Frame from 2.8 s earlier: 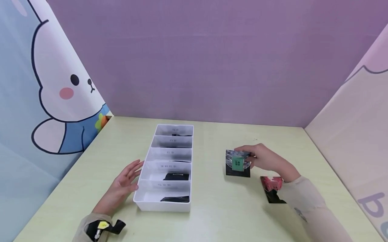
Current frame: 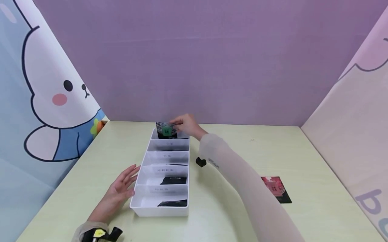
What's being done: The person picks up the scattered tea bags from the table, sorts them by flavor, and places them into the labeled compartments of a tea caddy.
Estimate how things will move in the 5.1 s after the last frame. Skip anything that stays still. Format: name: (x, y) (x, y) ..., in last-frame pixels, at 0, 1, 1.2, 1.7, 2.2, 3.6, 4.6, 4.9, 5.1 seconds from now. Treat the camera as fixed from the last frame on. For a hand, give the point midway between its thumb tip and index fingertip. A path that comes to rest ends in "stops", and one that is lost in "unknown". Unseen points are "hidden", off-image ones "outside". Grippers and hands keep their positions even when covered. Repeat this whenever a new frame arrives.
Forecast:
right hand: (170, 126) (165, 140) (166, 141) (167, 143) (175, 146) (238, 166) (272, 186) stops

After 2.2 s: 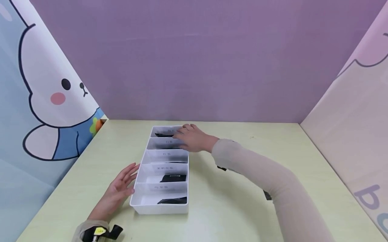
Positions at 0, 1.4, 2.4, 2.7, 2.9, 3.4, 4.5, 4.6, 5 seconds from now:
red and black tea bag: (267, 195) (267, 195) (267, 195) (275, 183) (275, 183) (269, 180) (221, 149) (218, 147) (202, 141)
right hand: (175, 143) (238, 161) (271, 180) (272, 180) (271, 180) (266, 172) (223, 140) (220, 138) (205, 133)

